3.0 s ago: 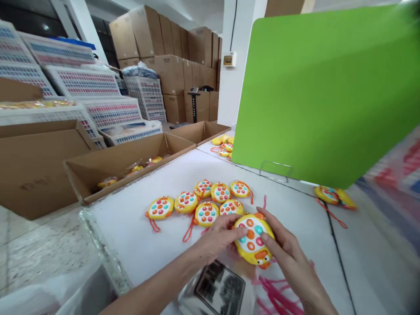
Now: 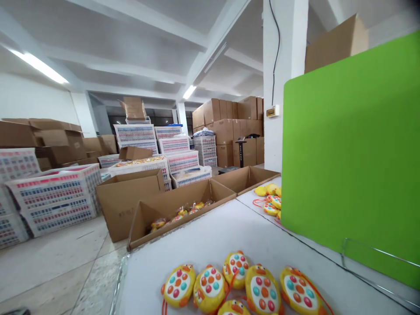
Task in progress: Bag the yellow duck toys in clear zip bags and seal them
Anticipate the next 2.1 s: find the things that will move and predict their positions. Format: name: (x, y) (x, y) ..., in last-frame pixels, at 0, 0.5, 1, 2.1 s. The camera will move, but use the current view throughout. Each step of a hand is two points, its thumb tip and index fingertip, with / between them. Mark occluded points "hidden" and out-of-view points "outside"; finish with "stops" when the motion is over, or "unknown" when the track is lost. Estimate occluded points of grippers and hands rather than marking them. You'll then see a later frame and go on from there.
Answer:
yellow duck toy: hidden hidden outside (282, 293)

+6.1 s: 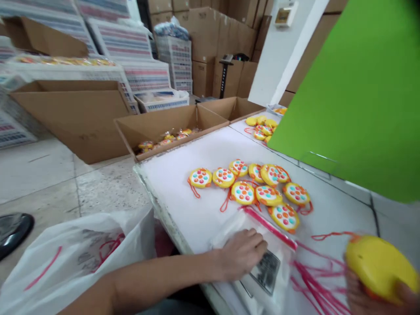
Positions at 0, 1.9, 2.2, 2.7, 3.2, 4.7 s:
yellow duck toy: (381, 267) (278, 234) (282, 253) (258, 297) (253, 294) (263, 279)
clear zip bag: (262, 262) (248, 244) (269, 253) (270, 280) (263, 284) (271, 264)
left hand: (263, 258)/(261, 253) (266, 257)/(261, 255) (261, 232)/(261, 235) (261, 236)/(259, 243) (258, 246)/(257, 260) (255, 239)/(252, 243)
right hand: (369, 263)/(355, 248) (286, 244)/(287, 234) (299, 265)/(299, 246) (273, 280)/(256, 263) (270, 267)/(260, 261) (286, 274)/(284, 276)

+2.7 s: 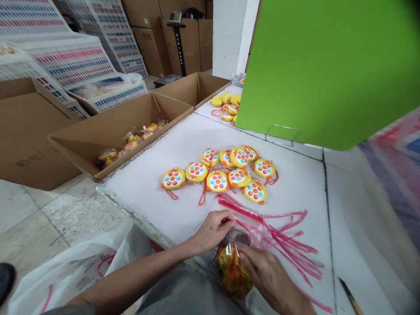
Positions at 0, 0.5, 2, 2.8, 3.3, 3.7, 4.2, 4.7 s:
yellow duck toy: (234, 270) (231, 268) (239, 253) (165, 174) hidden hidden hidden hidden
clear zip bag: (234, 262) (231, 265) (238, 250) (161, 174) hidden hidden hidden hidden
left hand: (233, 221)/(233, 227) (232, 230)/(234, 240) (229, 225)/(228, 227) (140, 177)/(136, 177) (241, 252)/(242, 236) (238, 245)/(240, 236) (240, 245)/(242, 237) (240, 245)/(238, 241)
right hand: (244, 253)/(232, 243) (242, 243)/(235, 241) (256, 242)/(256, 242) unknown

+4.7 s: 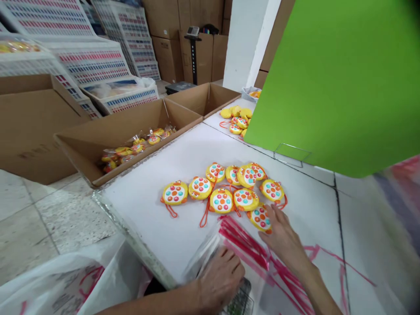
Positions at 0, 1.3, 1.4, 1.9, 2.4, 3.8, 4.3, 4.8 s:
yellow duck toy: (247, 175) (250, 267) (250, 271) (246, 273) (232, 308) (234, 301) (233, 302) (163, 181)
yellow duck toy: (261, 217) (261, 217) (261, 217) (261, 217) (261, 217) (261, 217) (261, 217) (247, 216)
clear zip bag: (233, 280) (227, 295) (228, 301) (225, 298) (230, 303) (236, 296) (233, 299) (159, 187)
left hand: (244, 282)/(242, 277) (235, 293)/(236, 290) (233, 290)/(236, 293) (222, 248)/(223, 245) (231, 251)/(232, 261) (225, 260)/(225, 263) (215, 260)/(216, 268) (134, 201)/(127, 203)
right hand: (268, 229)/(267, 208) (259, 282)/(262, 258) (259, 282)/(262, 258) (262, 282)/(259, 255) (240, 274)/(239, 283) (263, 277)/(261, 269) (265, 284)/(260, 293) (252, 231)/(249, 214)

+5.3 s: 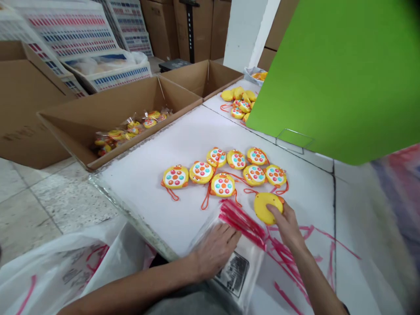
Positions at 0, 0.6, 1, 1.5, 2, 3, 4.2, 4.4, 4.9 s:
yellow duck toy: (268, 207) (256, 252) (259, 238) (247, 243) (242, 254) (228, 276) (232, 271) (231, 271) (234, 268)
clear zip bag: (231, 262) (232, 270) (232, 273) (229, 274) (229, 279) (227, 271) (233, 268) stops
left hand: (235, 248)/(243, 236) (231, 247)/(243, 226) (237, 253)/(238, 247) (223, 232)/(224, 226) (228, 235)/(223, 241) (226, 231)/(228, 243) (224, 232)/(226, 233) (225, 231)/(224, 235) (215, 231)/(218, 237)
right hand: (269, 205)/(268, 195) (262, 263)/(264, 241) (274, 246)/(268, 227) (256, 254)/(256, 235) (255, 255)/(250, 233) (235, 232)/(230, 230) (279, 257)/(276, 251) (251, 250)/(251, 248) (263, 253)/(258, 264)

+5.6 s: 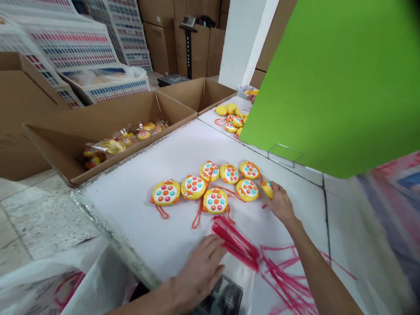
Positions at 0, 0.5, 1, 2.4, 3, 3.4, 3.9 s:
yellow duck toy: (269, 189) (258, 249) (252, 279) outside (221, 312) (224, 298) (225, 296)
clear zip bag: (223, 284) (223, 284) (225, 306) (219, 310) (222, 306) (223, 294) (224, 294)
left hand: (219, 263)/(229, 252) (228, 274)/(231, 271) (230, 273)/(233, 272) (219, 261)/(223, 272) (219, 260)/(226, 267) (215, 252)/(214, 255) (216, 252)/(215, 254)
right hand: (267, 197)/(267, 183) (266, 254)/(260, 233) (264, 282)/(254, 254) (227, 255)/(220, 255) (242, 249)/(239, 252) (310, 289)/(311, 291) (247, 268)/(249, 272)

